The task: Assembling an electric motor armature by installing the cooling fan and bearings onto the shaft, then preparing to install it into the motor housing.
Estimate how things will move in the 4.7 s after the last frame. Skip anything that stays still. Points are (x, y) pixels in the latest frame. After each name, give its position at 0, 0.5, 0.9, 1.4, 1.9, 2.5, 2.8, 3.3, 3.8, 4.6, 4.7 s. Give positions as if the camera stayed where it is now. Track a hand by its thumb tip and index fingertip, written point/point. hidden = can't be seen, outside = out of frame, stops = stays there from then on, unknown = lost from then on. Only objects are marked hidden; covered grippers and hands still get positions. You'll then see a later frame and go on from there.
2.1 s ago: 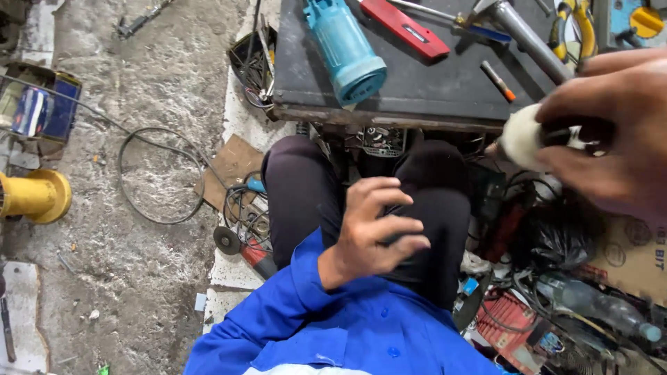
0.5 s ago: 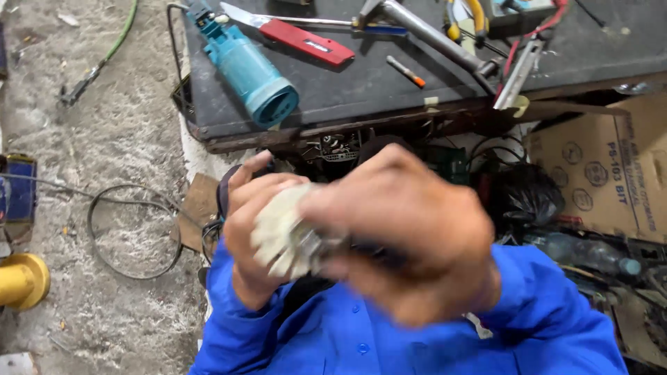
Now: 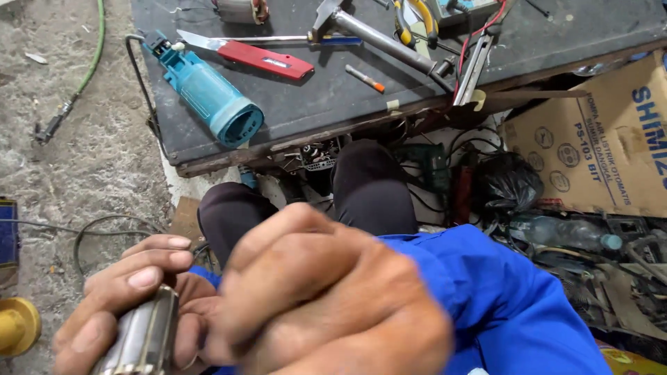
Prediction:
motor armature with white fan: (141, 335) (173, 282) (268, 216) (280, 204) (290, 200) (284, 199) (284, 197) (289, 199) (292, 202) (337, 139) (339, 135)
left hand: (190, 329)/(120, 294) (225, 277)/(200, 231) (258, 228)/(249, 194) (273, 215)/(264, 184) (266, 201)/(272, 187) (270, 207)/(268, 180) (269, 206)/(266, 180) (274, 208)/(270, 182) (290, 209)/(282, 184) (319, 216)/(305, 203) (306, 200)/(286, 182)
right hand: (244, 281)/(214, 320) (183, 285)/(154, 255) (292, 230)/(278, 203) (304, 215)/(297, 190) (318, 205)/(315, 182) (329, 186)/(323, 164) (321, 207)/(317, 170) (314, 206)/(313, 186) (313, 213)/(309, 186) (346, 141)/(344, 134) (353, 129)/(342, 120)

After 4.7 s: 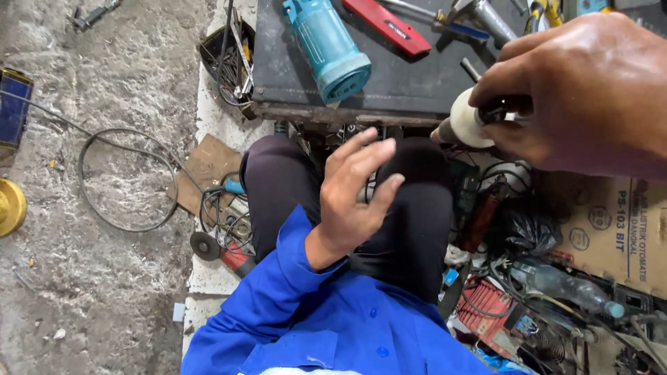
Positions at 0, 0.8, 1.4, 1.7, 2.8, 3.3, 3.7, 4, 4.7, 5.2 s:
motor armature with white fan: (466, 121) (466, 101) (459, 105) (443, 123) (425, 134) (419, 137) (423, 137) (411, 139) (385, 160) (384, 160)
left hand: (402, 176)/(394, 151) (423, 167)/(402, 116) (404, 171)/(394, 152) (433, 158)/(412, 112) (406, 151)/(408, 110) (395, 154)/(403, 110) (398, 153)/(405, 111) (389, 154)/(399, 111) (386, 181)/(384, 139) (389, 179)/(386, 146)
right hand: (487, 119)/(473, 107) (493, 103)/(479, 82) (492, 102)/(471, 88) (469, 122)/(460, 111) (468, 150)/(464, 118) (446, 152)/(452, 118) (447, 153)/(455, 119) (437, 157)/(447, 123) (408, 178)/(420, 149) (408, 177)/(419, 150)

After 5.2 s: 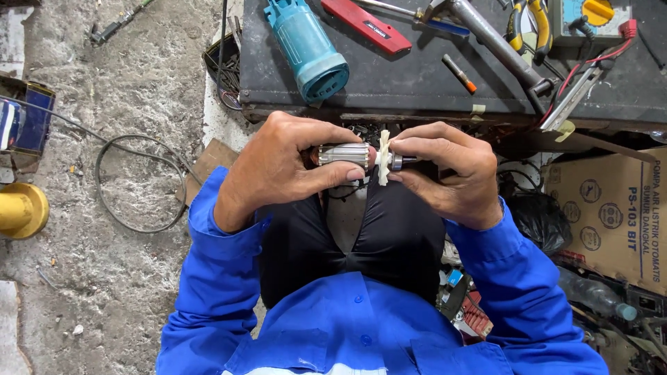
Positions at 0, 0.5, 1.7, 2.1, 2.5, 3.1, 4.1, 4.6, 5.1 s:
motor armature with white fan: (360, 156) (361, 155) (380, 135) (403, 147) (386, 153) (396, 143) (423, 117) (405, 127) (404, 118)
left hand: (362, 175)/(360, 143) (362, 176)/(363, 142) (385, 164)/(386, 139) (376, 161)/(364, 102) (390, 162)/(394, 128) (404, 156)/(403, 125) (422, 129)/(404, 116) (408, 136)/(391, 123) (407, 126)/(395, 108)
right hand: (386, 173)/(394, 147) (389, 173)/(398, 142) (372, 175)/(368, 143) (375, 174)/(379, 159) (379, 169)/(389, 151) (379, 155)/(390, 123) (378, 179)/(407, 143) (404, 154)/(447, 104) (390, 177)/(409, 134)

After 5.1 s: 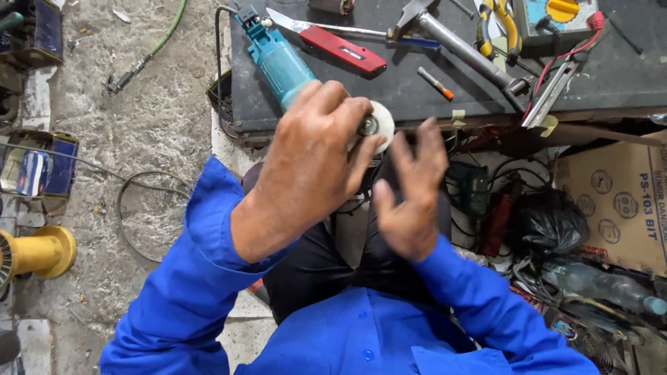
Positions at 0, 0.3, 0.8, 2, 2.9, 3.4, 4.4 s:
motor armature with white fan: (375, 128) (385, 125) (404, 172) (384, 177) (371, 209) (356, 216) (354, 159)
left hand: (380, 135)/(366, 120) (389, 134)/(370, 126) (410, 181)/(399, 154) (403, 202)/(379, 143) (363, 209)/(354, 174) (348, 223)/(332, 190) (353, 164)/(350, 139)
right hand: (380, 184)/(391, 142) (361, 205)/(376, 165) (382, 167)/(392, 136) (368, 197)/(378, 184) (450, 251)/(446, 240) (434, 293)/(427, 282) (396, 178)/(390, 176)

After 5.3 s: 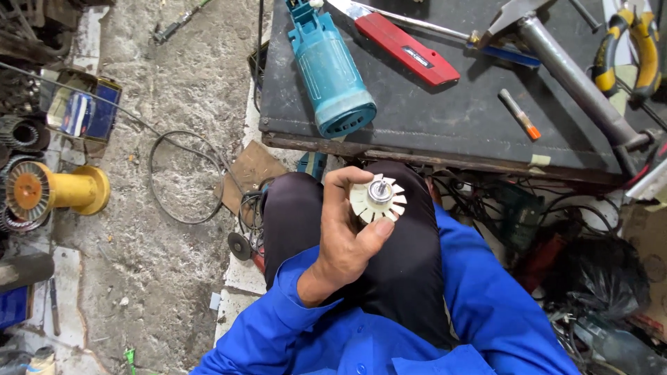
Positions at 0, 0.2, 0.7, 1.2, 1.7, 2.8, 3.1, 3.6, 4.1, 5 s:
motor armature with white fan: (377, 200) (380, 209) (391, 236) (438, 264) (461, 299) (456, 288) (456, 285) (461, 278) (463, 273) (429, 250)
dark gray rag: hidden hidden (513, 238) (571, 301) (516, 307) (506, 308) (509, 310) (509, 304) (511, 304) (584, 316)
left hand: (388, 220)/(368, 180) (395, 232)/(371, 189) (409, 265)/(384, 216) (441, 289)/(432, 242) (464, 326)/(466, 282) (475, 314)/(471, 264) (473, 307)/(468, 265) (480, 291)/(473, 263) (479, 283)/(475, 261) (391, 206)/(447, 192)
right hand: (426, 200)/(428, 191) (437, 214)/(440, 205) (543, 250)/(549, 234) (590, 312)/(603, 307) (509, 305)/(503, 277) (475, 287)/(489, 281) (483, 295)/(490, 283) (486, 293)/(492, 279) (486, 289)/(491, 275) (664, 327)/(662, 306)

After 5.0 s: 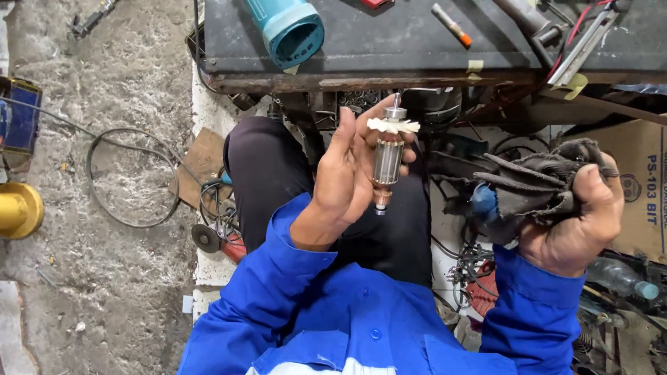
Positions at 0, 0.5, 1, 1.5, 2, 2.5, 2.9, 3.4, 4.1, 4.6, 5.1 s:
motor armature with white fan: (389, 154) (394, 152) (394, 152) (396, 150) (396, 149) (394, 151) (394, 147) (413, 174) (420, 170) (420, 166) (400, 150)
dark gray rag: (526, 187) (523, 191) (521, 191) (517, 190) (511, 189) (511, 191) (508, 197) (478, 200) (467, 182) (460, 190) (507, 195)
left hand: (346, 112)/(396, 98) (399, 158)/(382, 96) (391, 152)/(382, 95) (385, 144)/(381, 94) (387, 147)/(380, 94) (386, 148)/(381, 97) (405, 170)/(392, 115) (419, 196)/(408, 158) (427, 181)/(421, 153) (421, 172)/(420, 144) (413, 165)/(391, 137)
right hand: (586, 172)/(583, 159) (571, 175)/(577, 165) (567, 177)/(574, 167) (565, 175)/(573, 166) (557, 175)/(564, 164) (554, 175)/(559, 164) (544, 194)/(543, 179) (491, 192)/(483, 171) (451, 178)/(450, 164) (456, 181)/(447, 169) (552, 188)/(541, 173)

